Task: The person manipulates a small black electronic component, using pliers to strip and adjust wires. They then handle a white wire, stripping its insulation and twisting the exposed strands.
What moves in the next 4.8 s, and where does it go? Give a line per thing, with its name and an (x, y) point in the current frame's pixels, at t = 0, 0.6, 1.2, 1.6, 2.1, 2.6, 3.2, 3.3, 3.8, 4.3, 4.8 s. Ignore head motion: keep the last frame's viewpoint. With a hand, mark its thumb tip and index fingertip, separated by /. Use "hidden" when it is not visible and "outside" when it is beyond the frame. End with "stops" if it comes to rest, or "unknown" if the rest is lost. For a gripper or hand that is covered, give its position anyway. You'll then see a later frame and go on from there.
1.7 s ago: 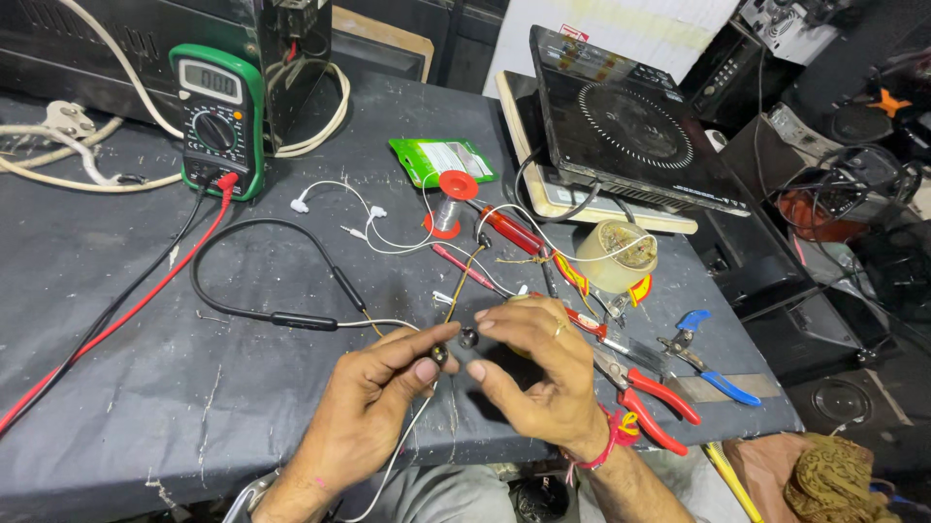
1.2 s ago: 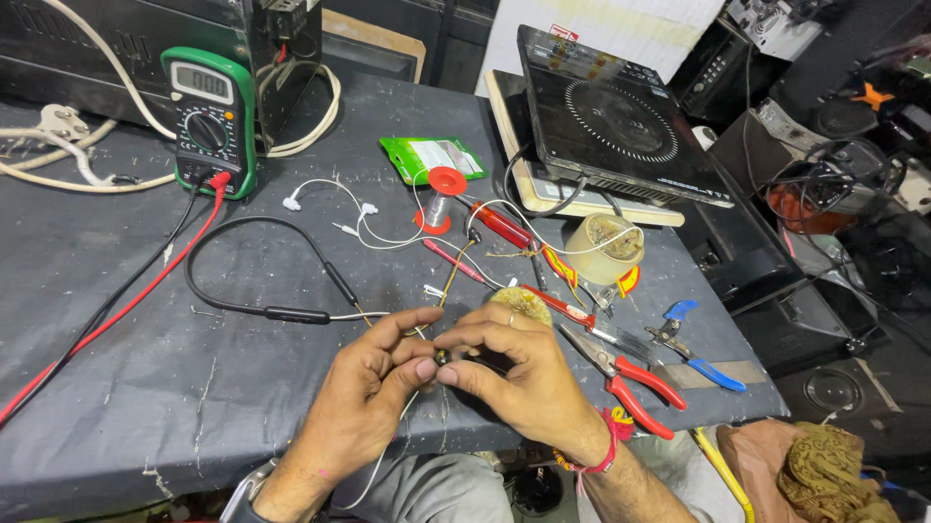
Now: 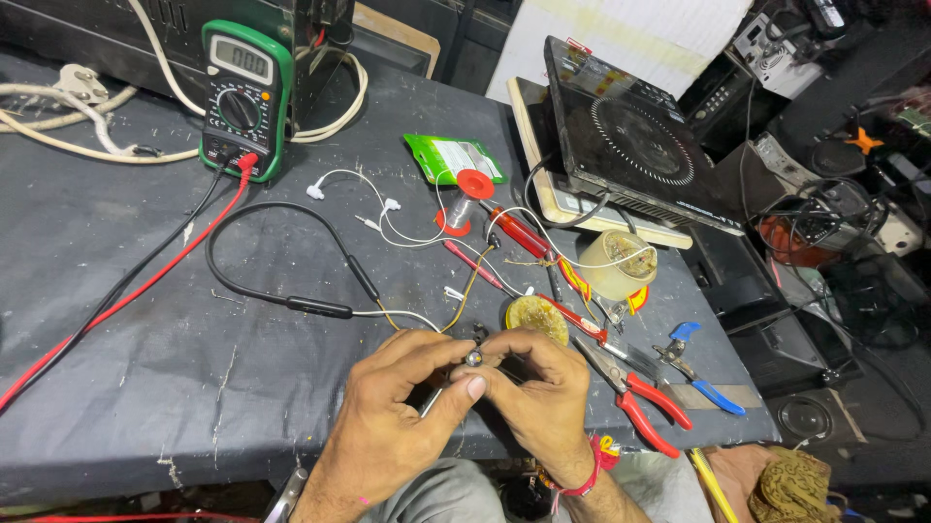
small black and yellow earbud component: (473, 357) (455, 356) (466, 364) (468, 365) (457, 367) (458, 387) stops
small metal blade: hidden hidden hidden hidden (517, 364) (512, 369) (507, 375) (511, 373) (506, 379) (475, 386) (472, 385)
left hand: (476, 384)/(469, 343) (452, 363)/(451, 344) (470, 376)/(472, 346) (473, 381)/(477, 350) (459, 384)/(460, 354) (462, 405)/(465, 369) (458, 403)/(462, 373) (458, 403)/(458, 374) (462, 404)/(462, 381) stops
right hand: (471, 367)/(485, 349) (470, 365)/(468, 349) (483, 368)/(489, 362) (483, 369)/(487, 363) (573, 354)/(571, 344) (527, 379)/(534, 371) (520, 389)/(516, 369) (516, 389)/(515, 369) (523, 379)/(533, 353) (496, 391)/(509, 387) (492, 397)/(506, 394)

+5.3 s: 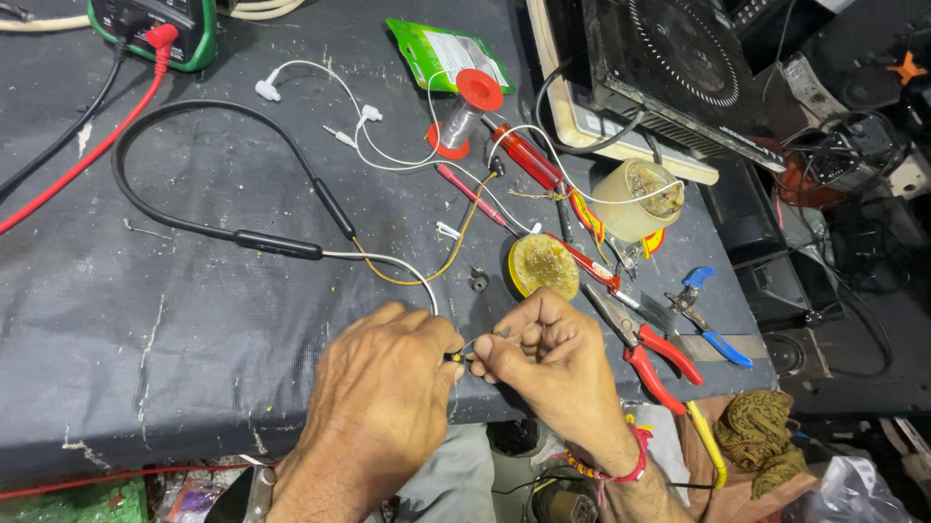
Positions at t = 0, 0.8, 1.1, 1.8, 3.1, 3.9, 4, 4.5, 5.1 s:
small black and yellow earbud component: (454, 357) (463, 356) (463, 354) (459, 335) (452, 308) (452, 346) (454, 345) (452, 337) (458, 344)
small metal blade: (468, 349) (479, 352) (527, 328) hidden hidden hidden hidden hidden hidden
left hand: (456, 371)/(450, 351) (467, 374)/(456, 352) (467, 369)/(460, 344) (449, 341)/(440, 301) (438, 328)/(434, 277) (439, 345)/(445, 328) (438, 345)/(444, 330) (445, 353)/(438, 337) (451, 358)/(440, 349)
right hand: (489, 342)/(501, 338) (499, 353)/(510, 344) (514, 340)/(517, 305) (466, 352)/(466, 324) (460, 315)/(460, 289) (476, 369)/(485, 346) (463, 373)/(472, 350) (457, 348)/(465, 343) (466, 352)/(476, 341)

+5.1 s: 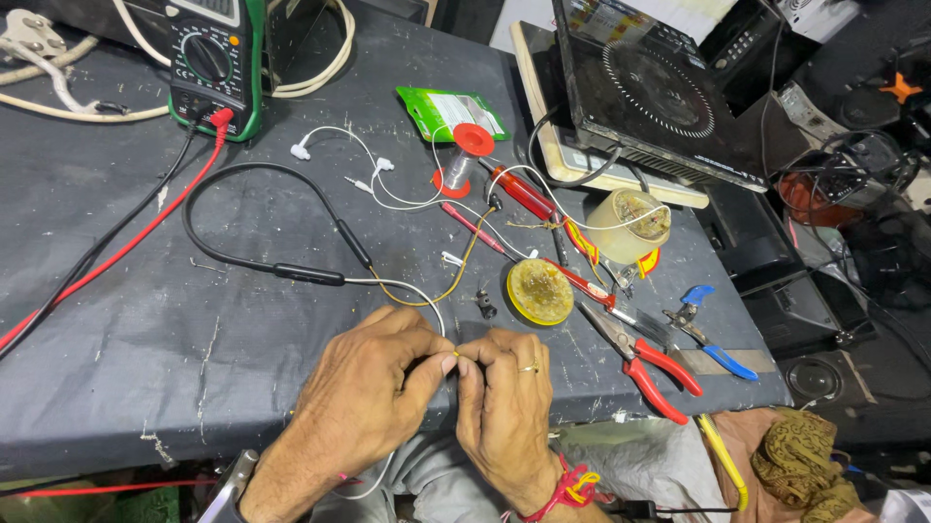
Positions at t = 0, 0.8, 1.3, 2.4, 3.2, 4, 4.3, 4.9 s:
small black and yellow earbud component: (455, 352) (463, 371) (461, 373) (473, 364) (462, 361) (414, 334) (417, 337) (410, 351)
small metal blade: hidden hidden hidden (460, 343) hidden (473, 345) (473, 345) (486, 362)
left hand: (448, 362)/(440, 356) (440, 390)/(448, 372) (456, 387)/(448, 376) (465, 385)/(466, 353) (436, 376)/(455, 348) (407, 339)/(421, 337) (411, 343)/(424, 341) (400, 356)/(409, 345)
right hand: (464, 360)/(471, 347) (471, 373)/(476, 361) (467, 374)/(477, 367) (484, 367)/(474, 366) (471, 363)/(463, 372) (476, 367)/(476, 385) (473, 366)/(485, 357) (626, 376)/(663, 336)

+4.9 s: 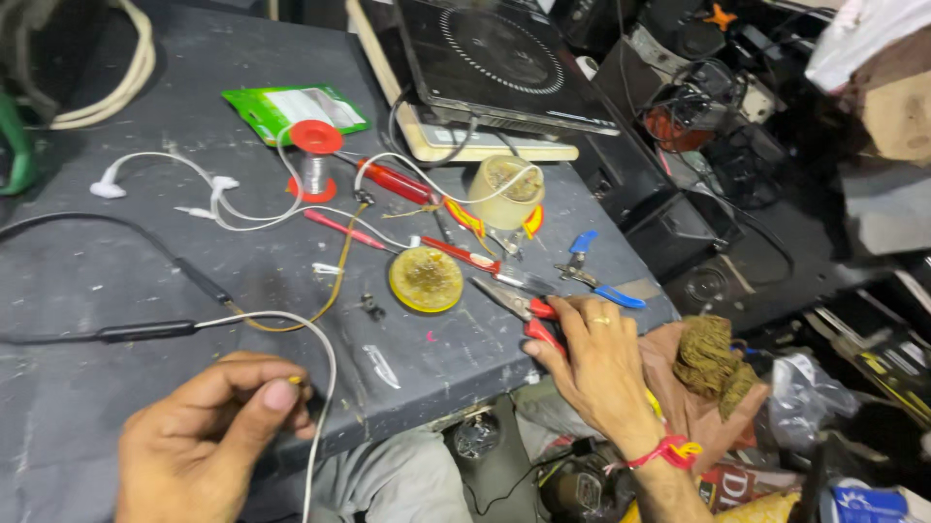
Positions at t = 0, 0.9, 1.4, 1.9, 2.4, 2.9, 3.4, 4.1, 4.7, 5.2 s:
small black and yellow earbud component: (295, 381) (357, 451) (355, 465) (366, 475) (364, 467) (364, 472) (380, 486) (372, 461) (360, 461) (357, 463)
red-handled needle-nose pliers: (531, 314) (446, 450) (446, 448) (449, 444) (438, 460) (435, 494) (433, 514) (431, 497) (437, 485) (444, 487)
left hand: (282, 390)/(294, 375) (337, 462)/(368, 451) (335, 474)/(364, 471) (357, 481)/(371, 486) (355, 482)/(372, 464) (349, 488)/(370, 475) (358, 491)/(388, 491) (358, 478)/(360, 451) (345, 475)/(347, 455) (330, 473)/(345, 452)
right hand: (530, 345)/(556, 298) (467, 458)/(458, 401) (475, 451)/(456, 398) (481, 443)/(462, 401) (457, 475)/(444, 452) outside/(449, 521) outside outside outside/(420, 488) outside/(427, 492)

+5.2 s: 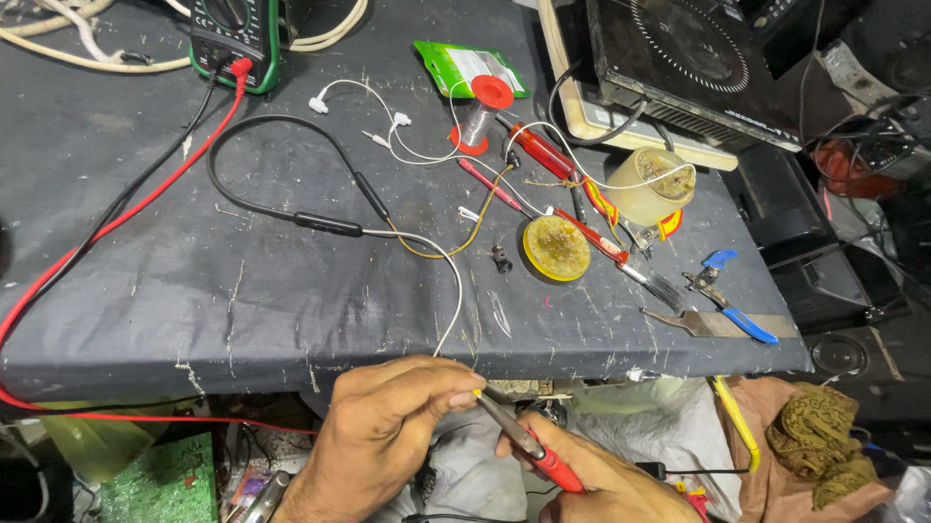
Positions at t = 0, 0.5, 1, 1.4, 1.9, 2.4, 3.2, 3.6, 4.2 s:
small black and yellow earbud component: (476, 392) (475, 389) (465, 302) (456, 232) (446, 145) hidden hidden (458, 145) (445, 129)
red-handled needle-nose pliers: (532, 446) (534, 442) (535, 412) (538, 305) (512, 214) (497, 228) (508, 221) stops
left hand: (449, 394)/(470, 379) (445, 392)/(464, 376) (431, 367)/(463, 342) (436, 263)/(479, 224) (423, 158)/(434, 128) (399, 163)/(426, 133) (421, 178)/(456, 124) (423, 162)/(457, 126) (432, 141)/(449, 127)
right hand: (549, 515)/(508, 447) (560, 518)/(513, 451) (541, 474)/(534, 436) (531, 352)/(548, 312) (532, 258)/(532, 200) (521, 272)/(521, 208) (520, 248)/(530, 216) (521, 257)/(521, 223) (515, 265)/(509, 247)

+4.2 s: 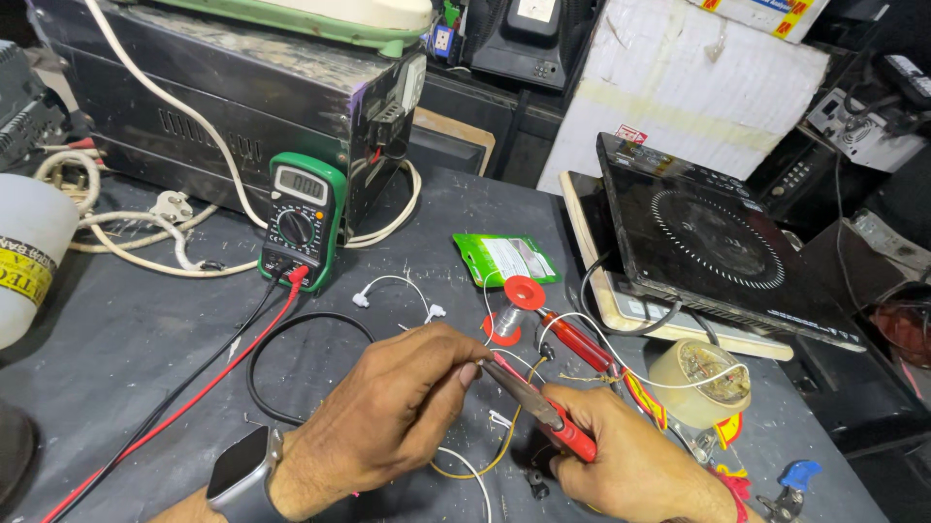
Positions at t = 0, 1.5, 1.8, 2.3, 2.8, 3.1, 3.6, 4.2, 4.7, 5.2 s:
small black and yellow earbud component: (482, 362) (508, 380) (499, 376) (479, 352) (478, 359) (496, 367) (499, 364) (499, 356) (503, 341) (501, 346)
red-handled needle-nose pliers: (547, 414) (570, 431) (557, 428) (548, 406) (578, 398) (575, 387) (553, 396) (555, 375) (578, 362) (582, 396)
left hand: (469, 374)/(485, 359) (497, 385)/(516, 374) (485, 380)/(502, 364) (459, 340)/(471, 330) (469, 363)/(486, 357) (489, 374)/(505, 364) (493, 368)/(506, 352) (492, 355)/(497, 336) (494, 347)/(498, 327) (495, 354)/(499, 346)
right hand: (558, 471)/(550, 451) (593, 504)/(592, 472) (572, 494)/(546, 459) (550, 433)/(560, 397) (593, 415)/(595, 364) (591, 410)/(599, 346) (566, 418)/(573, 372) (578, 409)/(582, 347) (591, 386)/(600, 332) (557, 418)/(584, 382)

